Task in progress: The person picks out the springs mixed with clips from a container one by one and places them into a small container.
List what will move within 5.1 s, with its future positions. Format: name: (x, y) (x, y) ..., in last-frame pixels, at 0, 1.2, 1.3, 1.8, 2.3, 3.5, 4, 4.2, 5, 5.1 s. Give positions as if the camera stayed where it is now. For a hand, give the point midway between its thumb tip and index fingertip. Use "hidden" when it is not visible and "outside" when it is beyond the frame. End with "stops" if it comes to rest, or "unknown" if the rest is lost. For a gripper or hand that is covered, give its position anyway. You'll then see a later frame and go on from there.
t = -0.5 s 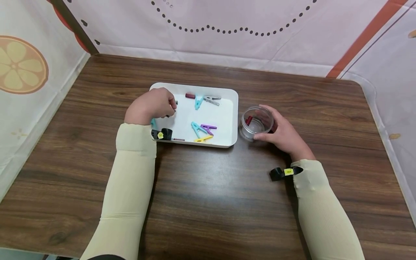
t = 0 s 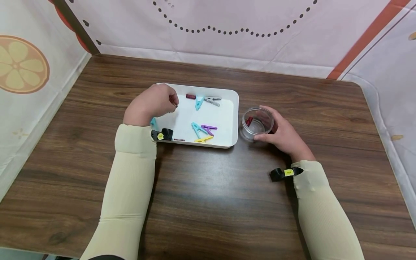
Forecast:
brown spring: (176, 106) (177, 100) (178, 100) (180, 95) (183, 94) (192, 94) (196, 95) (198, 95) stops
left hand: (170, 107) (174, 101) (174, 101) (177, 97) (181, 97) (191, 96) (195, 97) (196, 97) stops

